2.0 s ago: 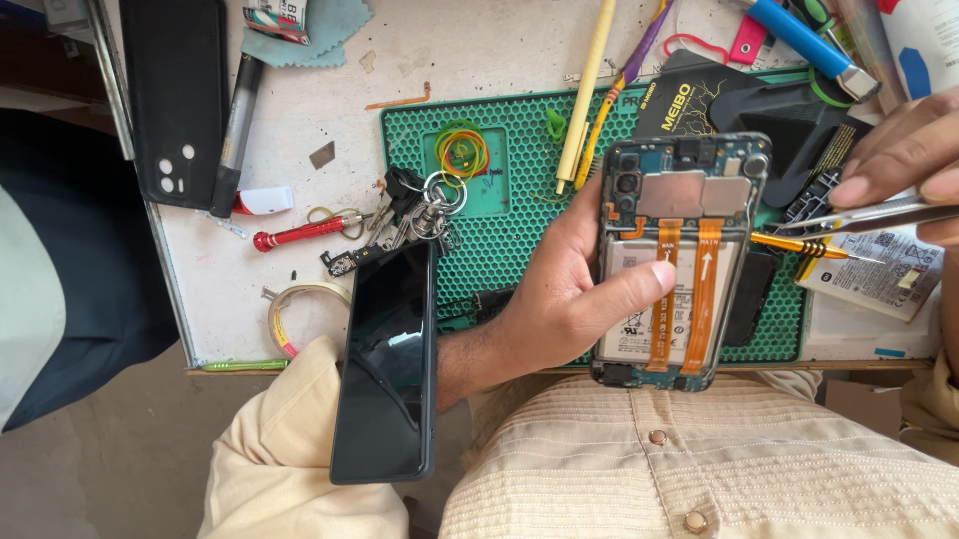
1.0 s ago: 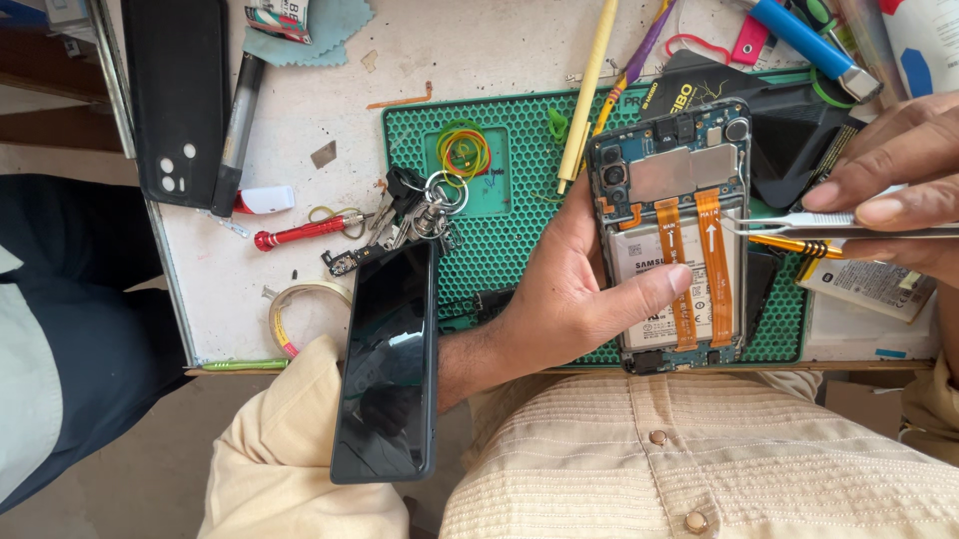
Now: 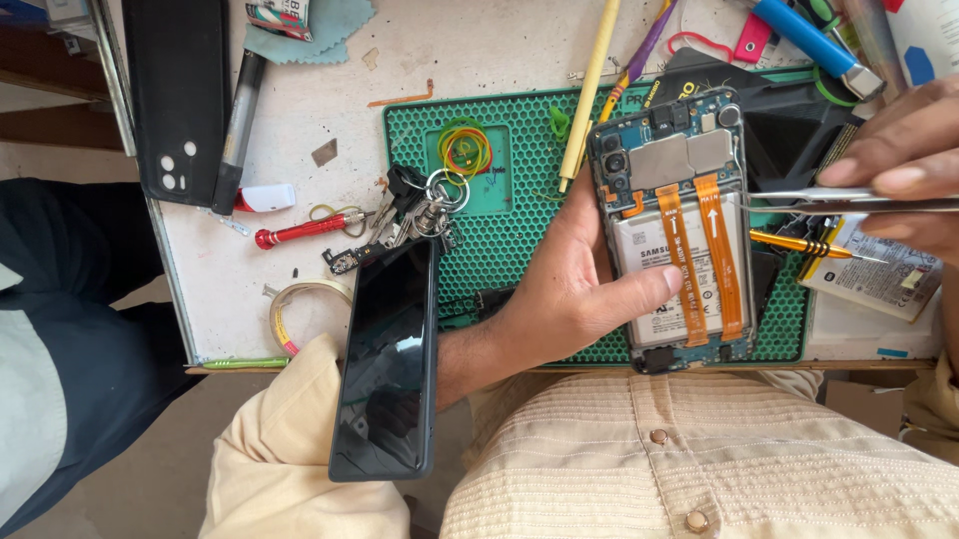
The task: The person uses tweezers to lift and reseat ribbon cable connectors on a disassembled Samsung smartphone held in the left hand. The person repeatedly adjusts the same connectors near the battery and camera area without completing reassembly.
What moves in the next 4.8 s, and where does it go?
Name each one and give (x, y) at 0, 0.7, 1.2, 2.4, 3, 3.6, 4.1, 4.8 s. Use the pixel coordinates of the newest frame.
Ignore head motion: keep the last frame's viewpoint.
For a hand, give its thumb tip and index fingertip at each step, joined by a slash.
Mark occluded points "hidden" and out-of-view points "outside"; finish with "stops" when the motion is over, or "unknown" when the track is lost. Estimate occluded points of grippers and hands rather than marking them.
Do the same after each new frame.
opened Samsung smartphone: (674, 229) (687, 223) (687, 226) (703, 222) (695, 231) (691, 238) (687, 233) (675, 219)
curved metal tweezers: (877, 202) (845, 223) (845, 222) (901, 148) (923, 177) outside outside outside
left hand: (670, 277)/(651, 168) (676, 276)/(665, 172) (675, 275)/(665, 167) (677, 262)/(686, 186) (701, 257)/(693, 177) (698, 265)/(694, 161) (694, 262)/(694, 158) (682, 257)/(677, 137)
right hand: (841, 216)/(849, 175) (806, 238)/(812, 215) (806, 232)/(814, 207) (924, 174)/(904, 179) (871, 189)/(902, 151) outside outside/(941, 86) outside/(896, 161)

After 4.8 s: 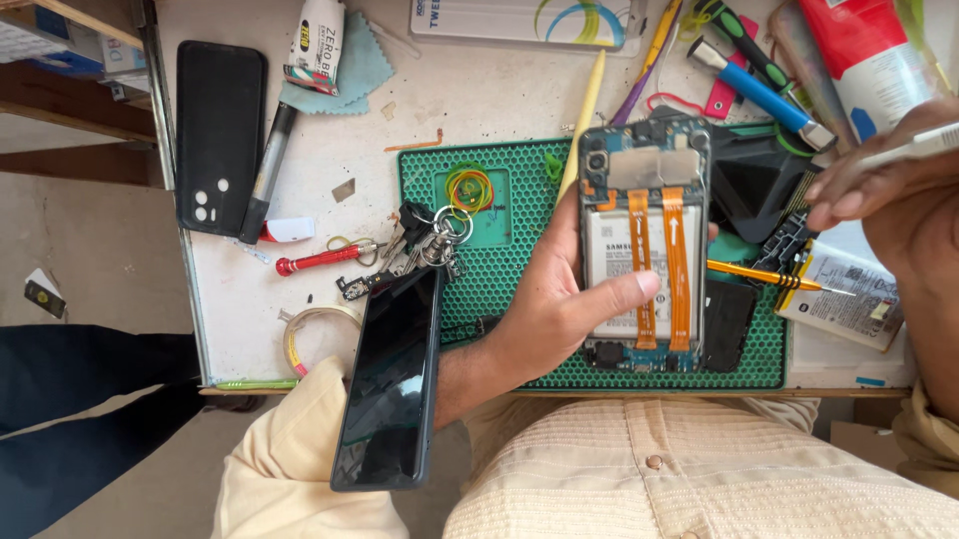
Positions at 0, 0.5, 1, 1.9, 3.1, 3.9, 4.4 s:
opened Samsung smartphone: (644, 247) (616, 201) (586, 170) (582, 171) (656, 235) (686, 261) (692, 267)
curved metal tweezers: (907, 150) (847, 213) (832, 220) (820, 278) (799, 271) (799, 249) (809, 243)
left hand: (651, 279)/(644, 179) (612, 256)/(598, 163) (597, 246)/(533, 136) (583, 235)/(543, 140) (662, 291)/(639, 195) (672, 320)/(653, 202) (677, 327)/(661, 210)
right hand: outside/(843, 202) (851, 217)/(843, 201) (842, 225)/(820, 200) (795, 278)/(739, 254) (754, 277)/(757, 253) (779, 255)/(785, 232) (789, 251)/(802, 227)

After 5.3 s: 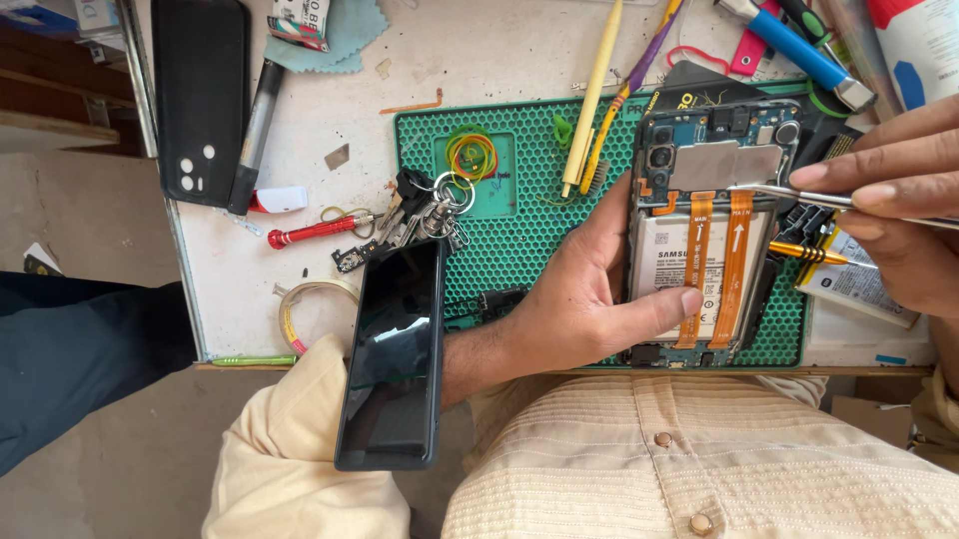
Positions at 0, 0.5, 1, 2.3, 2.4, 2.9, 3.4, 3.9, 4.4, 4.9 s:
opened Samsung smartphone: (707, 234) (705, 239) (706, 240) (712, 250) (711, 249) (671, 214) (627, 133) (632, 138) (612, 123) (618, 127)
curved metal tweezers: (869, 207) (825, 238) (828, 237) (819, 257) (819, 256) (906, 207) (854, 218) (892, 136) (853, 230) (846, 247)
left hand: (691, 301)/(672, 162) (699, 298)/(687, 174) (698, 297)/(684, 178) (696, 310)/(697, 180) (697, 309)/(695, 176) (662, 257)/(662, 149) (628, 178)/(612, 121) (640, 201)/(618, 120) (626, 190)/(617, 104) (626, 196)/(624, 115)
right hand: (850, 228)/(854, 202) (779, 248)/(796, 226) (766, 239)/(795, 219) (749, 258)/(776, 231) (756, 256)/(782, 229) (841, 214)/(809, 211) (808, 204)/(775, 217) (794, 197)/(757, 223) (819, 214)/(789, 226) (832, 237)/(797, 217)

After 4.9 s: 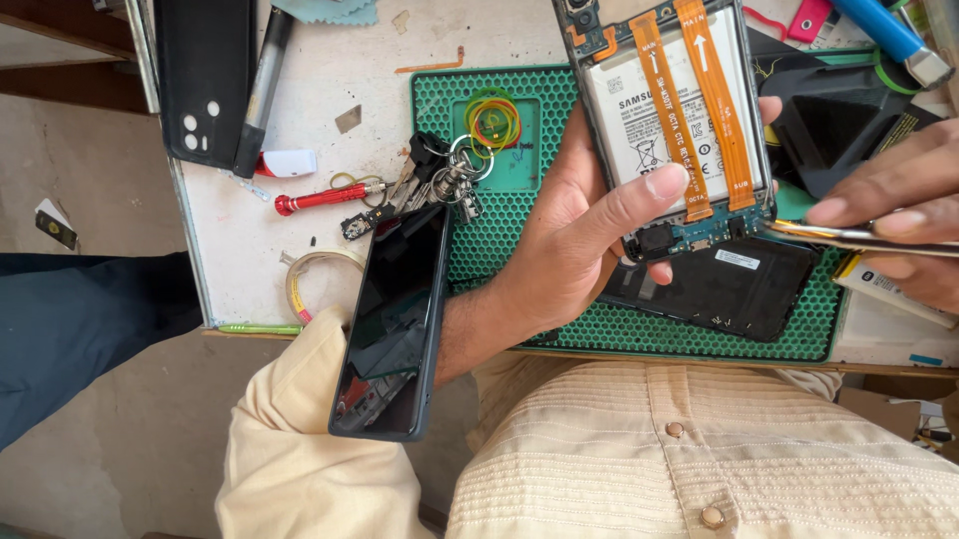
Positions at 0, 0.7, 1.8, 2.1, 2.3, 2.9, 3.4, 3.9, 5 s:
opened Samsung smartphone: (665, 99) (666, 101) (676, 104) (676, 107) (683, 119) (732, 137) (765, 150) (784, 171) (671, 106)
curved metal tweezers: (892, 243) (869, 236) (861, 243) (858, 253) (859, 262) (918, 173) (933, 143) (930, 172) (887, 253)
left hand: (671, 179)/(670, 85) (671, 184)/(665, 85) (678, 204)/(665, 88) (679, 209)/(661, 90) (695, 223)/(674, 104) (716, 236)/(705, 136) (732, 280)/(716, 147) (728, 292)/(723, 156) (698, 231)/(663, 102)
right hand: (877, 231)/(840, 207) (820, 252)/(821, 216) (815, 253)/(820, 228) (809, 261)/(816, 239) (817, 273)/(823, 244) (838, 220)/(825, 195) (822, 227)/(840, 179) (803, 237)/(828, 180) (796, 271)/(798, 260)

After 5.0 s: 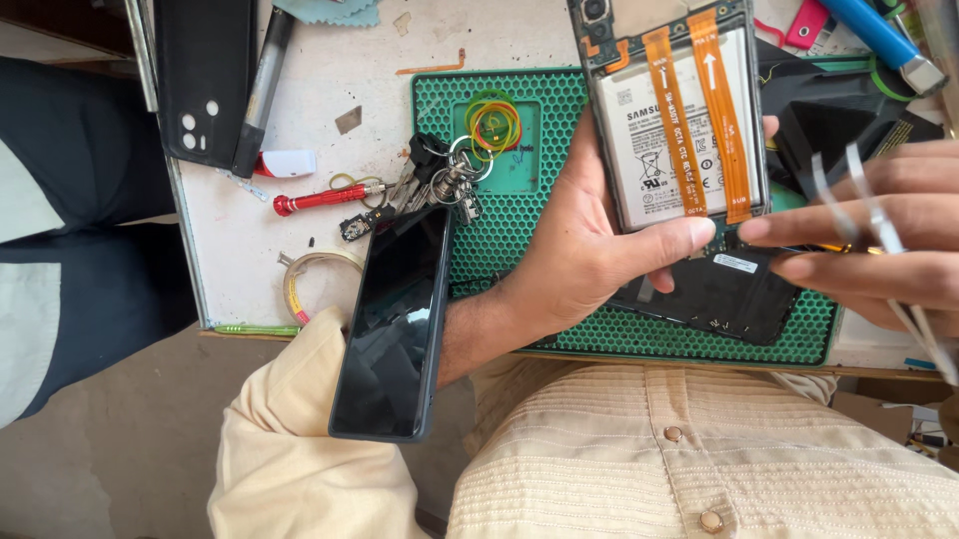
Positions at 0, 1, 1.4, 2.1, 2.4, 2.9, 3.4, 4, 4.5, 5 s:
opened Samsung smartphone: (674, 105) (703, 121) (707, 128) (732, 143) (768, 165) (788, 174) (802, 185) (802, 191) (794, 183) (799, 198)
curved metal tweezers: (887, 255) (839, 299) (842, 292) (827, 315) outside (957, 220) (910, 246) (883, 250) (892, 275) (911, 206)
left hand: (700, 230)/(666, 102) (691, 254)/(670, 105) (707, 263)/(690, 94) (718, 273)/(708, 114) (736, 305)/(724, 147) (743, 306)/(724, 149) (742, 306)/(736, 157) (742, 303)/(737, 169) (741, 295)/(724, 156) (745, 308)/(747, 166)
right hand: (796, 273)/(799, 261) (783, 320)/(775, 313) (801, 326)/(771, 310) (799, 345)/(765, 332) (806, 303)/(850, 252) (800, 264)/(859, 203) (774, 273)/(845, 220) (774, 280)/(821, 234) (773, 300)/(813, 250) (853, 252)/(888, 217)

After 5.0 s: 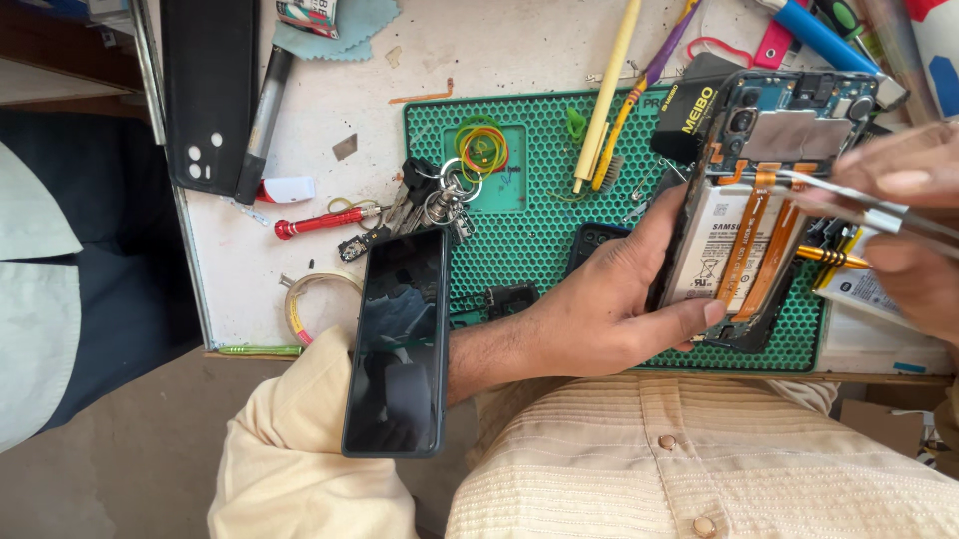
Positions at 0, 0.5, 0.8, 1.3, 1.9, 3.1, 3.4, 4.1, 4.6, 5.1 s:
opened Samsung smartphone: (761, 207) (764, 209) (763, 209) (761, 209) (757, 209) (766, 230) (769, 236) (761, 233) stops
curved metal tweezers: (869, 211) (849, 227) (846, 225) (831, 279) (821, 294) (858, 249) (846, 248) (860, 244) (842, 246) (887, 228)
left hand: (718, 313)/(712, 178) (715, 319)/(713, 178) (717, 319)/(712, 178) (717, 317)/(717, 185) (720, 314)/(721, 178) (717, 332)/(729, 182) (712, 340)/(724, 196) (717, 333)/(729, 192) (711, 338)/(717, 195) (713, 332)/(720, 189)
right hand: (821, 256)/(847, 222) (821, 242)/(836, 215) (818, 236)/(829, 209) (795, 284)/(785, 253) (825, 302)/(752, 262) (783, 261)/(779, 249) (788, 263)/(780, 250) (790, 250)/(778, 236) (780, 264)/(768, 250) (781, 238)/(801, 219)

